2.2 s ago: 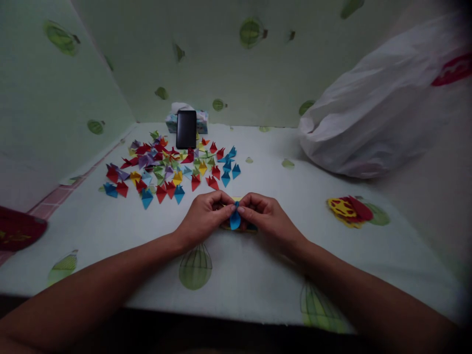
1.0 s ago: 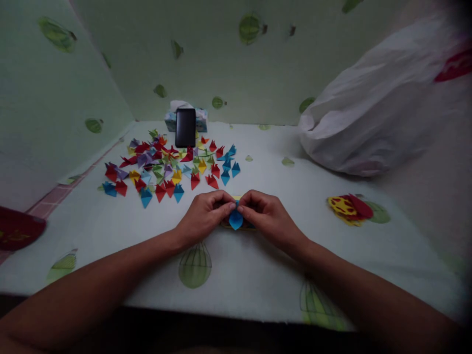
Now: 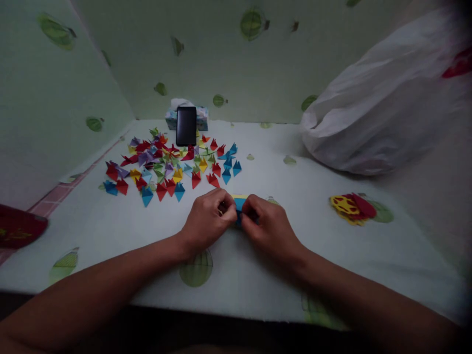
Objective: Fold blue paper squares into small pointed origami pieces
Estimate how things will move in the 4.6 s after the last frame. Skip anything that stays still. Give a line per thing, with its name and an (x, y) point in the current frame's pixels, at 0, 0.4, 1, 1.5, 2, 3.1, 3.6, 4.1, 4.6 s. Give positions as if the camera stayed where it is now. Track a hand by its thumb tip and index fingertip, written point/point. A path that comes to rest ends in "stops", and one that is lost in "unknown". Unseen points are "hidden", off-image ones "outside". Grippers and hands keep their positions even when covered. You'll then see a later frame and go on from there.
blue origami paper crane: (239, 217) (239, 214) (239, 222) (237, 221) (240, 215) (237, 218) (235, 220) (240, 210) (236, 196)
left hand: (231, 207)/(233, 211) (231, 207)/(233, 211) (234, 205)/(233, 211) (237, 207)/(235, 212) (241, 203)/(237, 206) (239, 209)/(236, 210) (237, 210)/(236, 211) (241, 199)/(237, 194) (239, 202)/(236, 193)
right hand: (245, 215)/(248, 220) (247, 217)/(246, 219) (235, 211)/(241, 214) (236, 210)/(243, 216) (239, 205)/(245, 212) (238, 205)/(244, 213) (235, 205)/(241, 215) (245, 195)/(251, 205) (246, 196)/(253, 203)

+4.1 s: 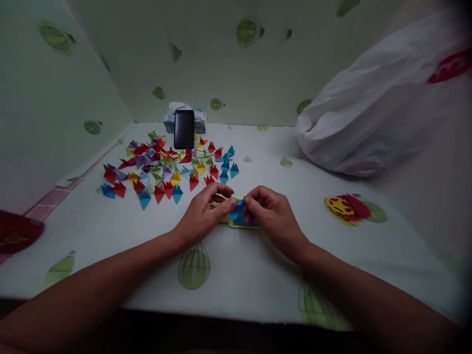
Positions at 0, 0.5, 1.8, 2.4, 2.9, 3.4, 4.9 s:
blue origami paper crane: (237, 211) (233, 198) (235, 217) (232, 221) (230, 221) (229, 223) (234, 224)
left hand: (237, 201)/(234, 196) (236, 204)/(233, 195) (233, 205)/(236, 209) (235, 210)/(234, 205) (234, 212)/(232, 204) (234, 213)/(233, 205) (231, 213)/(232, 215)
right hand: (241, 197)/(247, 207) (242, 198)/(249, 205) (235, 204)/(238, 210) (231, 209)/(236, 211) (232, 208)/(235, 214) (231, 212)/(235, 215) (237, 210)/(238, 216)

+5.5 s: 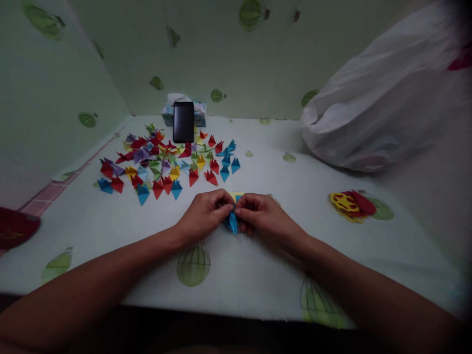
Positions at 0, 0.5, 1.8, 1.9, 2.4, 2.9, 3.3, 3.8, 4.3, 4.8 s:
blue origami paper crane: (233, 221) (234, 222) (232, 221) (234, 219) (236, 215) (234, 211) (237, 209) (236, 206) (240, 200) (241, 201)
left hand: (233, 207)/(234, 210) (235, 208)/(233, 211) (236, 209)/(234, 211) (236, 208)/(235, 208) (237, 207)/(233, 208) (233, 204)/(232, 208) (236, 206)/(234, 205) (232, 198)/(234, 197) (235, 203)/(240, 194) (236, 201)/(236, 201)
right hand: (234, 210)/(239, 215) (236, 213)/(240, 217) (236, 211)/(241, 216) (238, 209)/(242, 215) (241, 204)/(243, 211) (237, 206)/(241, 208) (240, 204)/(245, 209) (239, 201)/(246, 204) (239, 198)/(248, 200) (239, 197)/(245, 201)

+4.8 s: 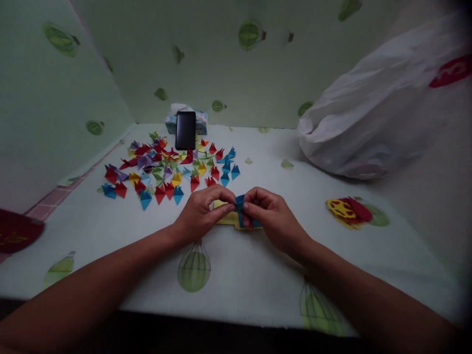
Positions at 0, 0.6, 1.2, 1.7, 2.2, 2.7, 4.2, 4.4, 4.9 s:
blue origami paper crane: (240, 206) (237, 204) (237, 213) (236, 205) (248, 237) (242, 261) (237, 200) stops
left hand: (235, 206)/(235, 207) (237, 205)/(232, 198) (241, 209)/(233, 213) (242, 205)/(235, 211) (242, 212)/(238, 212) (239, 260)/(251, 255) (238, 204)/(231, 198) (236, 203)/(229, 196) (234, 201)/(230, 197)
right hand: (239, 203)/(244, 207) (238, 205)/(243, 209) (236, 204)/(243, 211) (244, 195)/(247, 206) (236, 206)/(240, 209) (244, 197)/(245, 201) (237, 203)/(242, 207) (238, 205)/(243, 194) (241, 207)/(241, 206)

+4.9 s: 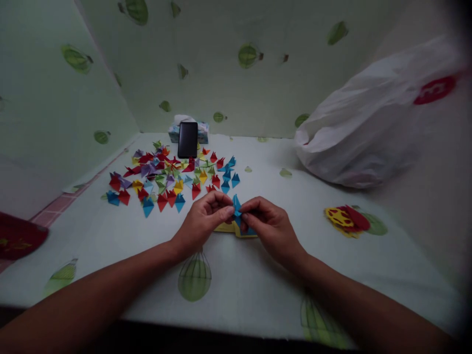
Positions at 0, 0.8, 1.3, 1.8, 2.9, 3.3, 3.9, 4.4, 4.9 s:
left hand: (235, 209)/(231, 206) (237, 210)/(230, 215) (236, 208)/(230, 213) (237, 210)/(229, 214) (235, 209)/(229, 215) (235, 210)/(225, 214) (238, 216)/(230, 215) stops

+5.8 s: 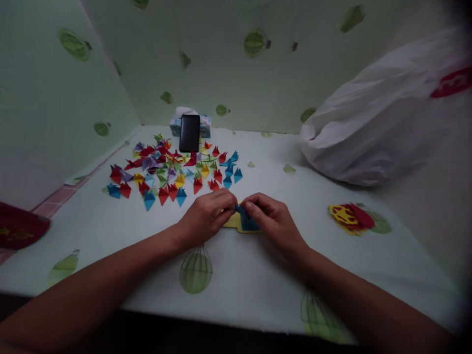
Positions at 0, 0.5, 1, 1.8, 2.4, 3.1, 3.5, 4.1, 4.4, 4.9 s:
blue origami paper crane: (240, 209) (239, 211) (242, 210) (241, 212) (241, 216) (242, 216) (237, 208) (236, 216) (237, 225) (239, 208)
left hand: (233, 208)/(233, 217) (233, 207)/(232, 215) (238, 210)/(238, 209) (238, 210)/(242, 209) (238, 212)/(247, 212) (240, 214)/(243, 213) (239, 209)/(236, 195) (242, 203)/(235, 215) (246, 222)/(232, 227) (238, 206)/(233, 213)
right hand: (243, 205)/(242, 211) (244, 209)/(243, 216) (247, 208)/(245, 214) (246, 209)/(245, 216) (244, 209)/(244, 218) (242, 210)/(245, 219) (238, 213)/(244, 221) (236, 214)/(243, 223) (237, 210)/(242, 218) (242, 204)/(244, 213)

